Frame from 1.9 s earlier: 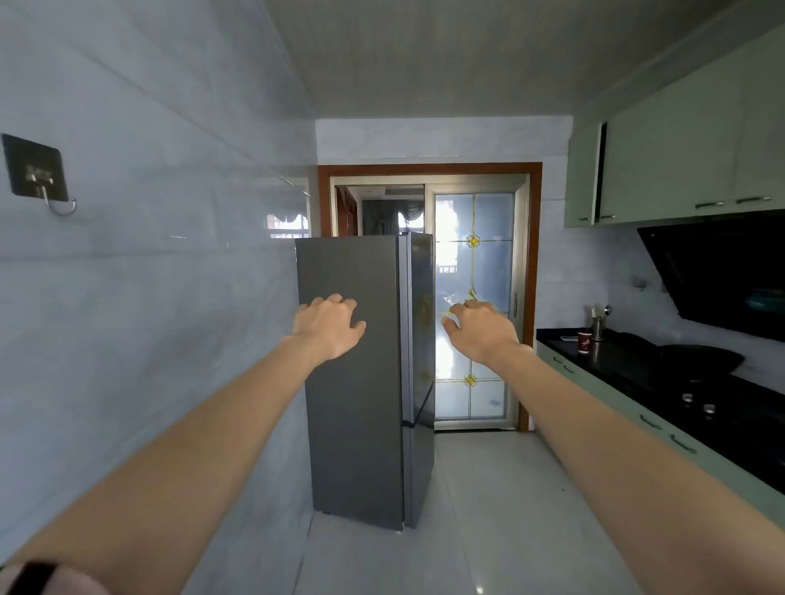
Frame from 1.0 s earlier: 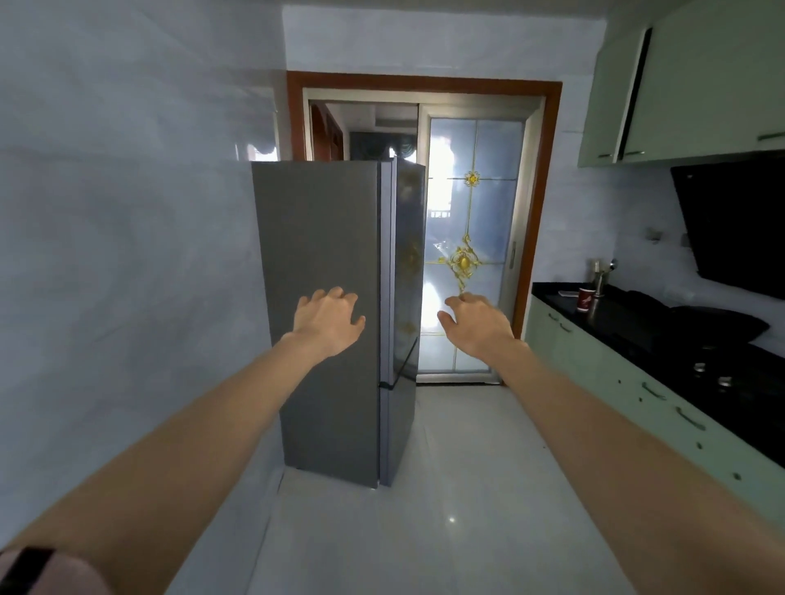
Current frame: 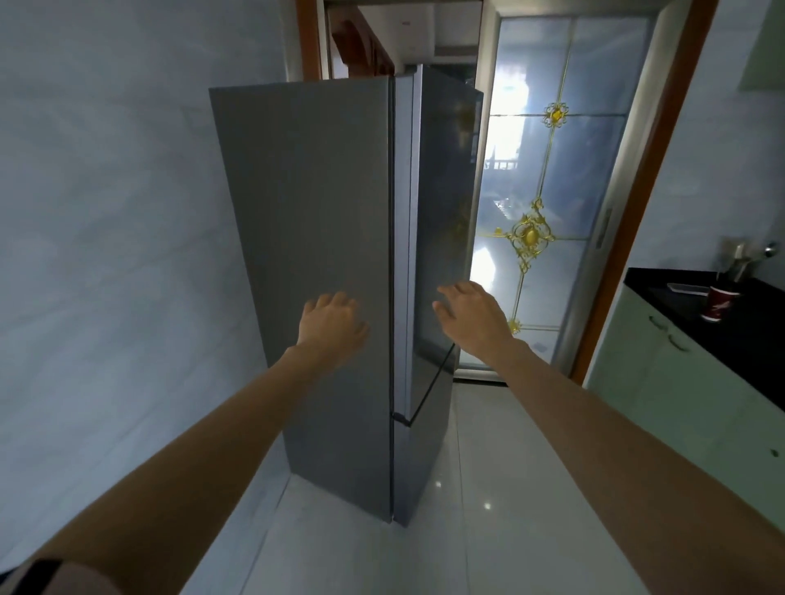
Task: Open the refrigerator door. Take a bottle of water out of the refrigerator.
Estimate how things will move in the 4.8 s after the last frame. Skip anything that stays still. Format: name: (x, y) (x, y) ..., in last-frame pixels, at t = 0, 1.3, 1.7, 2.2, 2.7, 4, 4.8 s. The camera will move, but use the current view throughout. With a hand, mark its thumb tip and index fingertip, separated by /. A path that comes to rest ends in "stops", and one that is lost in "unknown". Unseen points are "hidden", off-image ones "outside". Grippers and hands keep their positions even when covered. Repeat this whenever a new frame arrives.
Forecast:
upper refrigerator door: (438, 239) (435, 222) (432, 216) (437, 219) (482, 238) (511, 238) (502, 233)
left hand: (364, 321)/(353, 303) (373, 265)/(369, 234) (374, 268)/(369, 234) (378, 269)/(371, 236) (391, 270)/(372, 239) (390, 275)/(391, 240) (580, 313)/(582, 285)
right hand: (438, 301)/(441, 285) (403, 241)/(393, 218) (402, 234)/(393, 222) (404, 234)/(395, 222) (480, 247)/(484, 225) (566, 244)/(580, 221) (594, 242)/(611, 214)

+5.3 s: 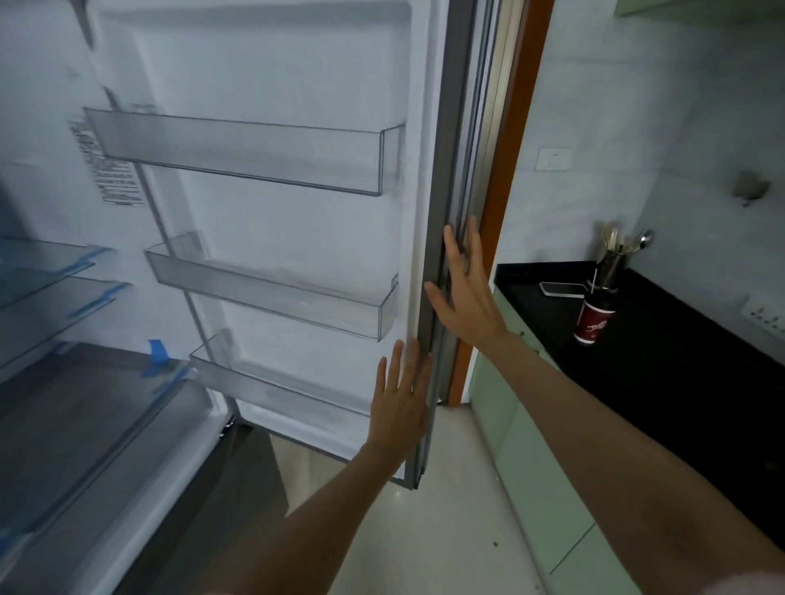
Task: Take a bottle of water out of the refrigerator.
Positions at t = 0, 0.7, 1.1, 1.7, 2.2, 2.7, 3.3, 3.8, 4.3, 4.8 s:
upper refrigerator door: (294, 227) (253, 227) stops
left hand: (421, 402)/(425, 358) (442, 324)/(439, 291) (415, 339)/(408, 315) (350, 375)/(337, 367) (237, 366)/(207, 356) (24, 323)/outside outside outside outside outside
right hand: (427, 277)/(452, 226) (438, 230)/(453, 187) (454, 254)/(447, 246) (401, 317)/(396, 318) (295, 320)/(288, 317) (100, 266)/(92, 262) outside outside outside outside

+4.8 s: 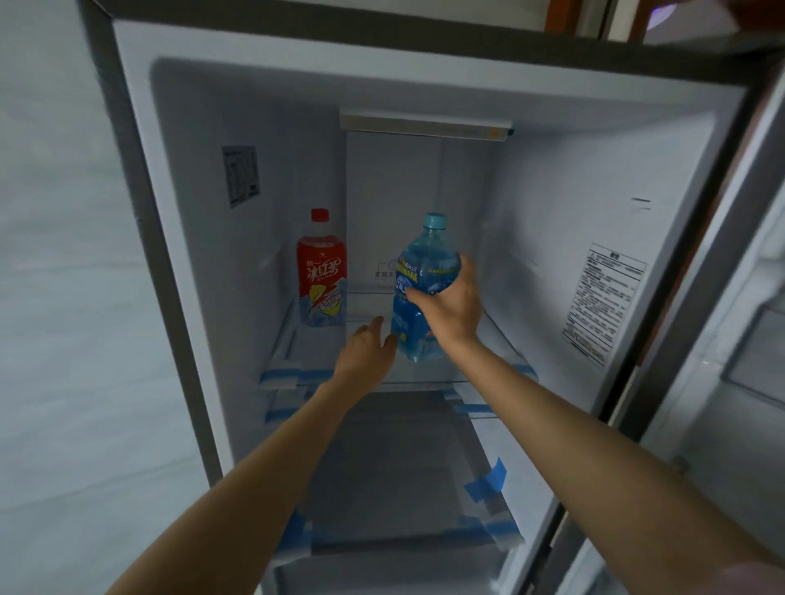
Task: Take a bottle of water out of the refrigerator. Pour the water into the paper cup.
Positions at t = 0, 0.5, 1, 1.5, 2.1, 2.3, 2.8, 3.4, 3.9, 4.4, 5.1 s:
blue plastic water bottle: (426, 292) (412, 321) (343, 410) outside hidden hidden hidden hidden hidden hidden hidden
light blue bottle cap: (435, 221) (426, 229) (331, 322) outside hidden hidden hidden hidden hidden hidden hidden
left hand: (393, 331)/(381, 313) (360, 389)/(368, 389) (287, 530)/(306, 537) outside unknown
right hand: (402, 288)/(444, 261) (388, 333)/(447, 281) (300, 467)/(362, 380) outside unknown

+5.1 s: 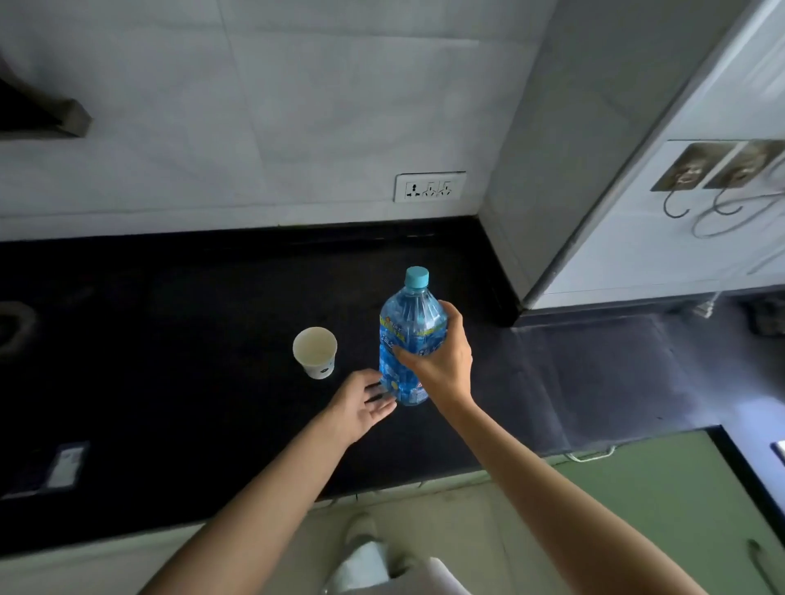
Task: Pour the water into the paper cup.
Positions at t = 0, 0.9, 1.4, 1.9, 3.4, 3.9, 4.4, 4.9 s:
blue plastic water bottle: (411, 340) (420, 348) (425, 352) (429, 360) (425, 351) stops
light blue bottle cap: (417, 277) (425, 311) (432, 314) (438, 315) (432, 310) stops
left hand: (382, 377)/(389, 377) (396, 373)/(400, 366) (392, 381)/(382, 368) (437, 363)/(408, 311) (435, 361)/(420, 314) stops
right hand: (392, 348)/(433, 304) (401, 363)/(443, 318) (411, 383)/(447, 322) (424, 311)/(442, 288) (418, 310)/(435, 305) (415, 307)/(442, 300) (417, 322)/(427, 305) (415, 310)/(440, 306)

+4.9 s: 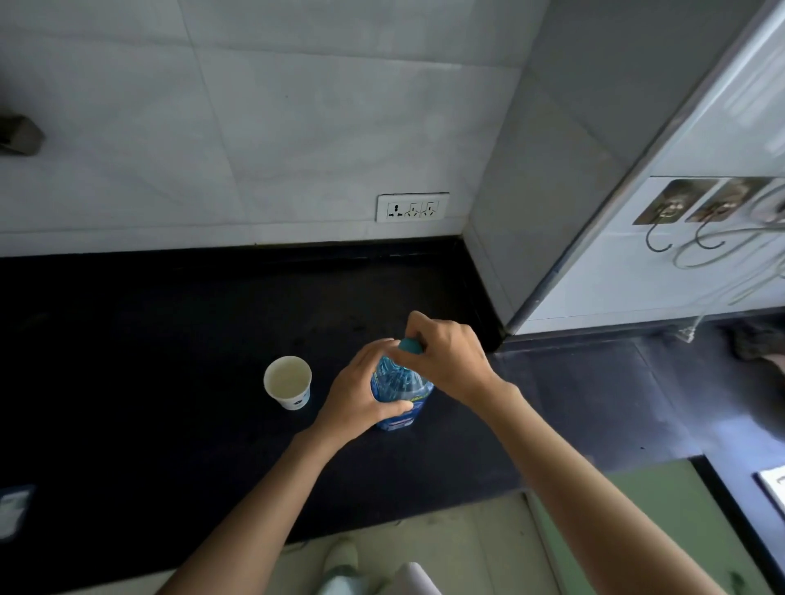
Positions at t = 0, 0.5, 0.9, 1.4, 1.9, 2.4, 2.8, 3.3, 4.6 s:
light blue bottle cap: (411, 346) (410, 345) (410, 346) (409, 345) (410, 346) (411, 346) (436, 335) (461, 393) (465, 410)
right hand: (391, 347)/(417, 343) (386, 349)/(417, 330) (395, 356)/(407, 341) (388, 342)/(412, 335) (390, 345)/(406, 332) (395, 346)/(407, 332) (428, 345)/(421, 326) (455, 399)/(463, 376) (371, 404)/(420, 379)

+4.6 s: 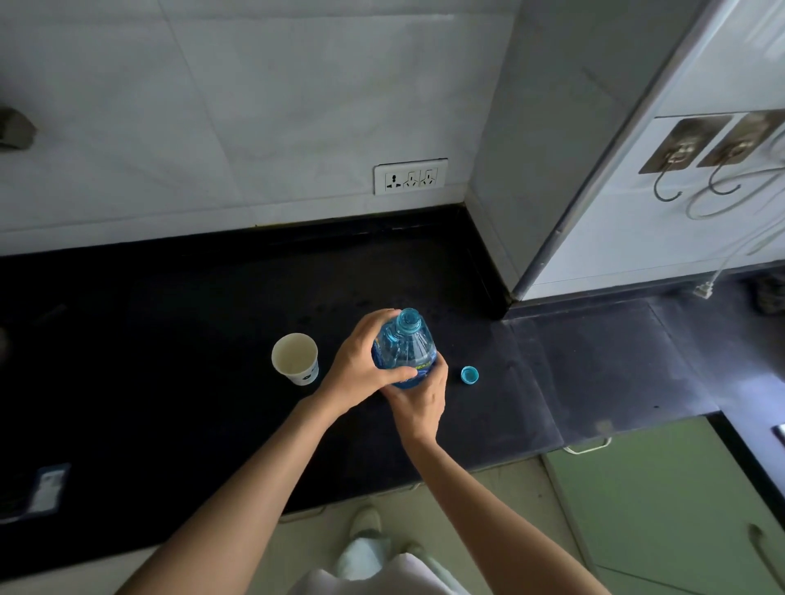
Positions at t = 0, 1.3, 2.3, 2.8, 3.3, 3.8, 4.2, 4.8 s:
blue plastic water bottle: (405, 351) (390, 357) (381, 366) (367, 359) (366, 362) (370, 368) stops
left hand: (414, 370)/(401, 314) (357, 369)/(348, 332) (353, 382)/(338, 351) (341, 377)/(324, 349) (341, 378)/(326, 355) (345, 381)/(332, 360) (349, 384)/(336, 366) (347, 385)/(338, 369)
right hand: (377, 375)/(424, 348) (382, 389)/(410, 334) (385, 397)/(401, 337) (372, 387)/(382, 327) (371, 387)/(379, 327) (373, 391)/(378, 331) stops

